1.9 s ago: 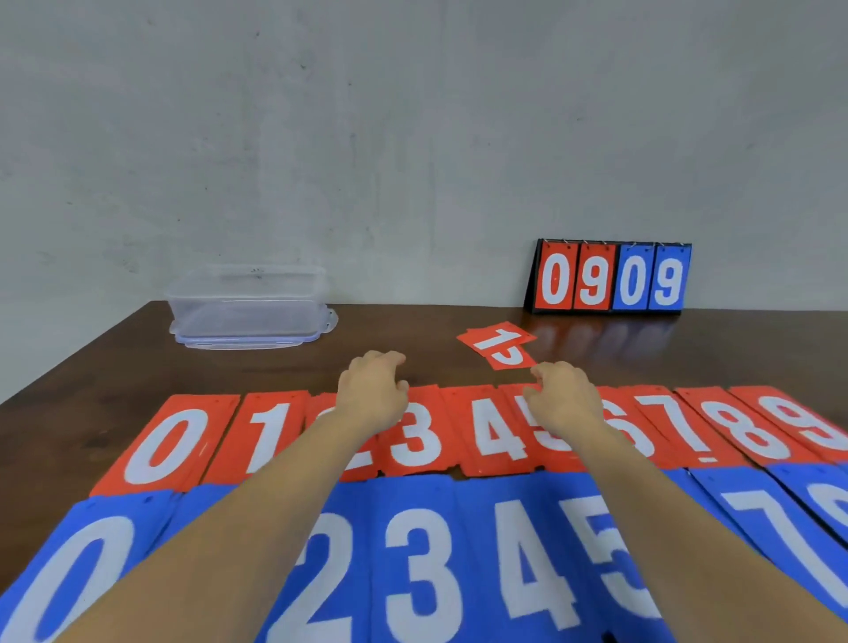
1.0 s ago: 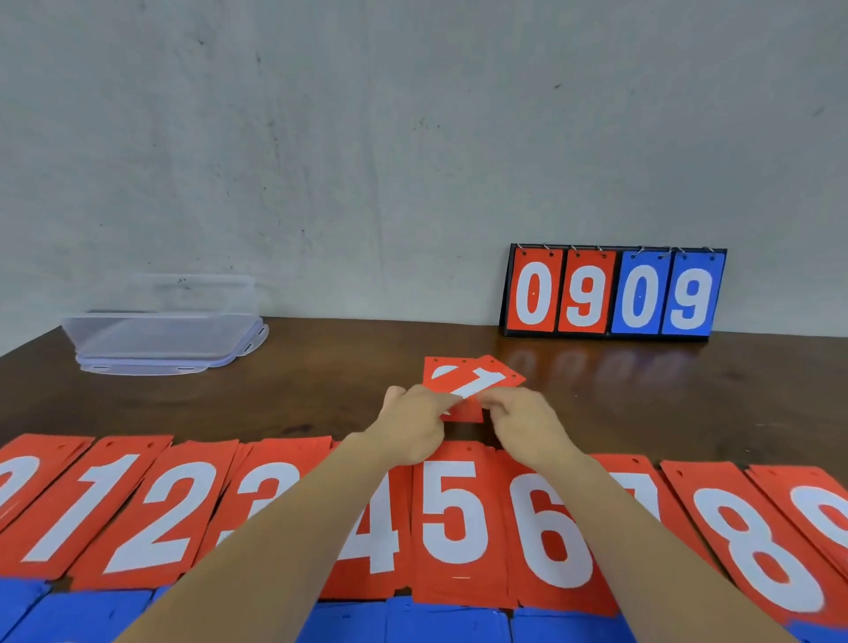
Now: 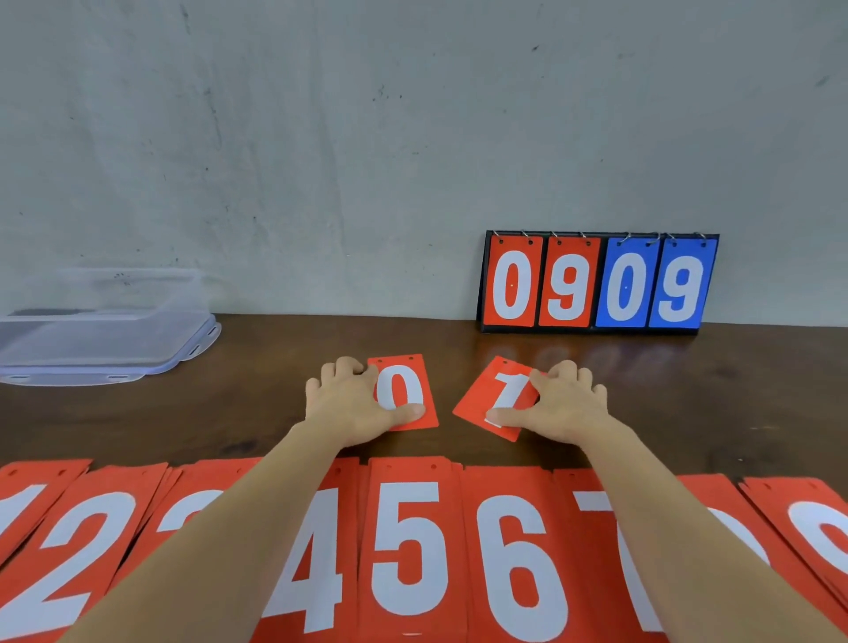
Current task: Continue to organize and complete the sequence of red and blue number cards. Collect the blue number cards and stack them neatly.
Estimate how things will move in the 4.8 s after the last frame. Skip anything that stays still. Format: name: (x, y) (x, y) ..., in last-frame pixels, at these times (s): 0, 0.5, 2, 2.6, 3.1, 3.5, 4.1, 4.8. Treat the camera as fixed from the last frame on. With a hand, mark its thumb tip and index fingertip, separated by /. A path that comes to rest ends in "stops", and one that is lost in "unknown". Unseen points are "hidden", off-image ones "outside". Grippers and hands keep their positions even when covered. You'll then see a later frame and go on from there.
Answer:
red 0 card: (401, 392) (396, 385) outside outside outside outside outside outside
red 1 card: (502, 396) (503, 387) (332, 346) (105, 456) (49, 506) outside outside outside
left hand: (419, 405)/(376, 365) (409, 406)/(379, 361) outside outside outside outside outside outside
right hand: (488, 415)/(530, 370) (496, 412)/(527, 370) (298, 391)/(318, 363) outside/(57, 463) outside/(19, 498) outside outside outside

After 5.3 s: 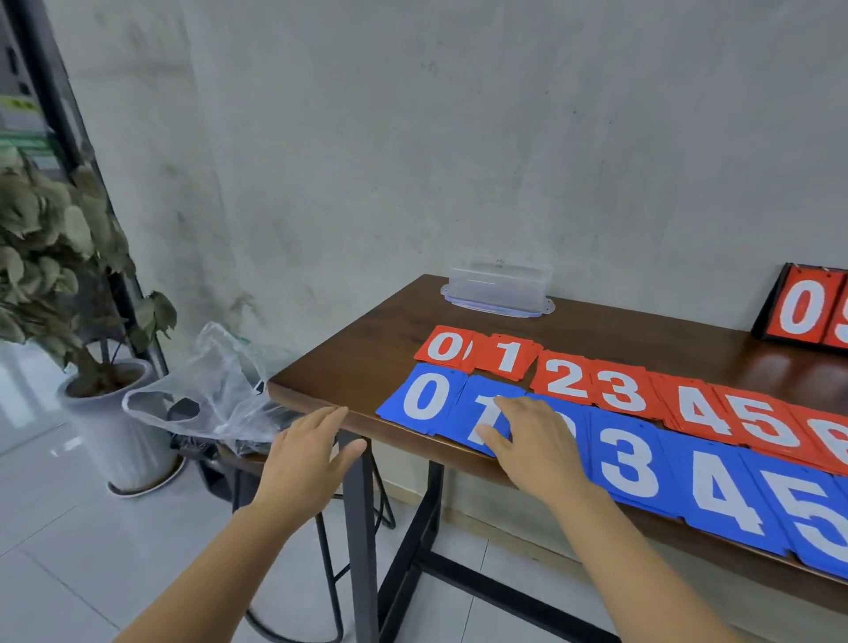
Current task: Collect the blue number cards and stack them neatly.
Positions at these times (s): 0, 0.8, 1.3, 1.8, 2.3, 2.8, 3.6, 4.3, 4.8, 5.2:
blue card stack with 0 on top: (425, 396) (392, 416) (366, 466) (349, 453) (393, 443) (403, 457) (399, 459) (412, 448) (412, 460) (425, 460)
pile of blue 1 cards: (484, 416) (484, 416) (484, 416) (456, 417) (445, 432) hidden hidden hidden hidden hidden
pile of blue 2 cards: (567, 431) (567, 431) (567, 431) (567, 431) (567, 431) (567, 431) (489, 432) (454, 425) hidden hidden
left hand: (360, 439)/(345, 407) (359, 424)/(360, 430) (358, 465)/(355, 442) (348, 450)/(342, 432) (392, 437)/(383, 422) (395, 453)/(393, 436) (392, 455)/(396, 436) (404, 444)/(405, 427) (407, 458)/(409, 437) (424, 454)/(426, 434)
right hand: (478, 419)/(496, 391) (395, 403)/(399, 403) (385, 464)/(384, 425) (427, 460)/(448, 407) (435, 475)/(459, 395) (431, 496)/(426, 409) (488, 486)/(477, 413) (468, 422)/(472, 402) (443, 469)/(448, 430) (531, 499)/(583, 455)

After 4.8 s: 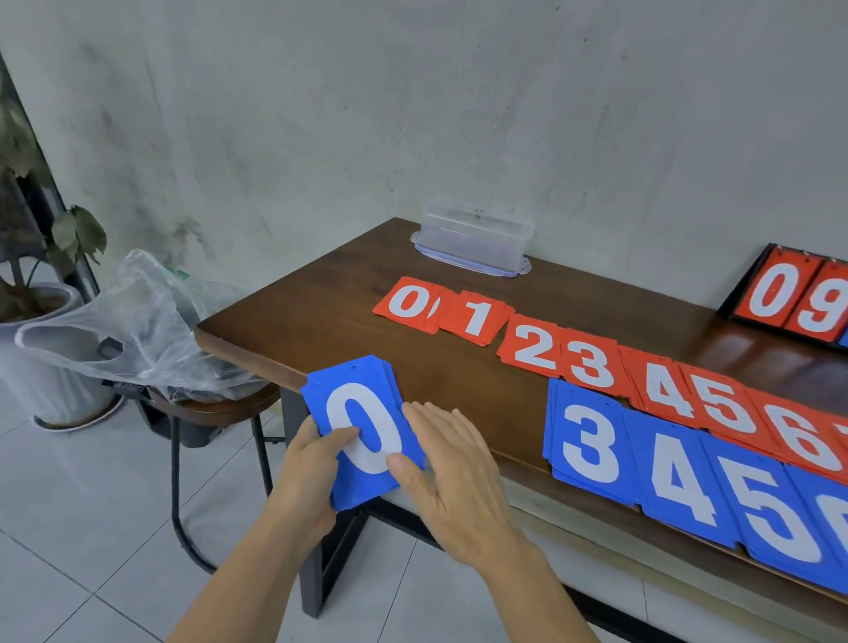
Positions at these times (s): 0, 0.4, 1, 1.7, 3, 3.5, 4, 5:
blue card stack with 0 on top: (362, 428) (380, 429) (357, 424) (400, 425) (446, 442) (473, 445) (502, 464) (647, 501)
pile of blue 3 cards: (590, 443) (582, 439) (449, 396) (439, 400) hidden hidden hidden hidden
pile of blue 4 cards: (680, 479) (680, 479) (680, 479) (680, 479) (503, 418) (498, 409) hidden hidden
pile of blue 5 cards: (768, 509) (768, 509) (768, 509) (768, 509) (768, 509) (768, 509) (768, 509) (737, 510)
left hand: (356, 428)/(359, 405) (375, 426)/(380, 404) (351, 420)/(354, 396) (394, 422)/(400, 404) (437, 444)/(443, 418) (467, 448)/(462, 430) (489, 472)/(492, 438) (649, 518)/(628, 478)
right hand: (393, 450)/(405, 401) (489, 484)/(548, 434) (406, 467)/(415, 384) (459, 423)/(447, 381) (525, 425)/(493, 414) (521, 422)/(518, 393) (553, 467)/(545, 422) (745, 605)/(749, 498)

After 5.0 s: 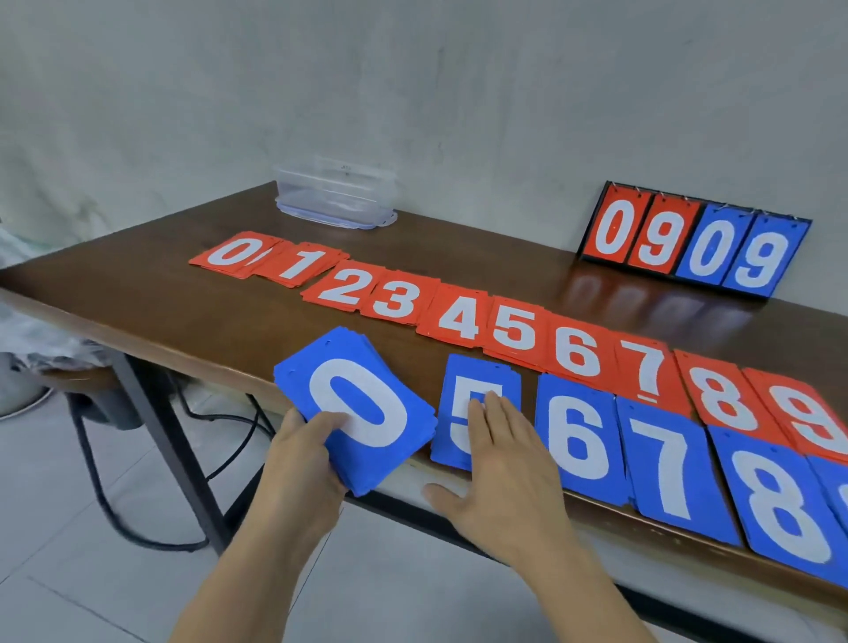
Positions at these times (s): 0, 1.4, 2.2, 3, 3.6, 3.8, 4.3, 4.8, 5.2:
blue card stack with 0 on top: (356, 403) (321, 420) (367, 433) (364, 425) (385, 437) (391, 431) (379, 438) (371, 435) (394, 429)
pile of blue 6 cards: (579, 437) (579, 437) (483, 410) (417, 405) hidden hidden hidden hidden hidden
pile of blue 7 cards: (669, 465) (669, 465) (669, 465) (669, 465) (669, 465) (658, 451) (511, 425) (482, 416) (469, 409)
left hand: (348, 416)/(347, 386) (302, 420)/(314, 401) (347, 430)/(350, 402) (343, 420)/(339, 397) (364, 427)/(349, 380) (372, 425)/(363, 381) (360, 431)/(349, 388) (351, 426)/(340, 385) (372, 419)/(351, 380)
right hand: (419, 483)/(472, 398) (327, 418)/(341, 382) (474, 448)/(466, 405) (440, 398)/(430, 376) (516, 448)/(514, 397) (616, 472)/(636, 439) (473, 468)/(479, 424) (564, 436)/(569, 406) (511, 417)/(515, 389)

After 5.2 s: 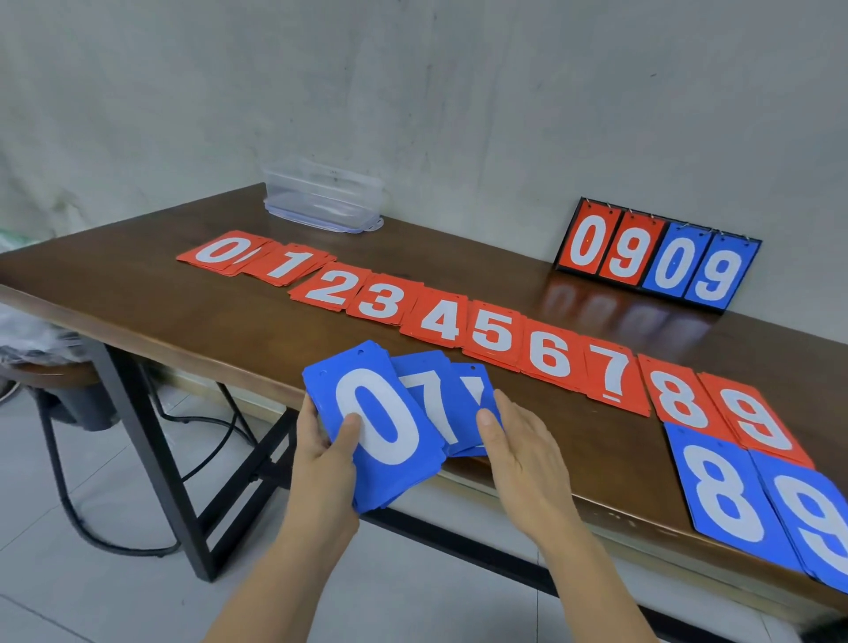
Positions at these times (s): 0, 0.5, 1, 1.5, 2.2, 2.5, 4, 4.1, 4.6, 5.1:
blue card stack with 0 on top: (376, 418) (379, 428) (442, 433) (491, 450) (490, 460) (466, 465) (544, 496) (539, 494) (500, 464) (522, 478)
pile of blue 8 cards: (723, 492) (723, 492) (723, 492) (686, 491) (587, 458) (528, 454) hidden hidden hidden hidden
pile of blue 9 cards: (811, 524) (811, 524) (811, 524) (811, 524) (811, 524) (811, 524) (689, 490) (646, 472) (545, 441) hidden
left hand: (356, 408)/(337, 372) (360, 420)/(329, 382) (421, 424)/(405, 397) (468, 438)/(465, 408) (472, 452)/(445, 417) (447, 462)/(427, 430) (529, 492)/(504, 455) (524, 489)/(501, 452) (485, 461)/(454, 429) (503, 473)/(471, 435)
right hand: (485, 407)/(490, 384) (429, 412)/(417, 393) (628, 447)/(630, 419) (643, 504)/(642, 471) (633, 487)/(585, 431) (577, 470)/(521, 422) (748, 520)/(712, 476) (691, 498)/(671, 455) (598, 438)/(579, 404) (562, 471)/(539, 442)

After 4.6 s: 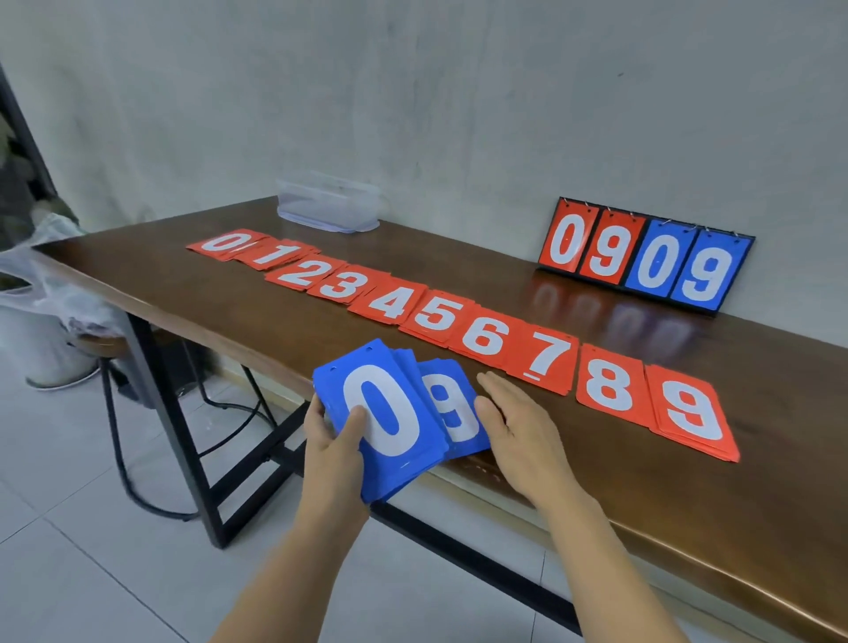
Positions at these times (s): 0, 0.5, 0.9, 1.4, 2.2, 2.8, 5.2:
blue card stack with 0 on top: (380, 411) (395, 425) (460, 340) (474, 352) (489, 339) (483, 347) hidden
left hand: (361, 405)/(343, 377) (378, 417)/(358, 383) (445, 330)/(420, 269) (473, 345)/(456, 300) (477, 321)/(466, 296) (468, 307)/(469, 292) unknown
right hand: (476, 397)/(476, 371) (426, 418)/(422, 397) (464, 351)/(482, 301) (458, 360)/(498, 320) (468, 337)/(516, 304) (491, 336)/(518, 313) unknown

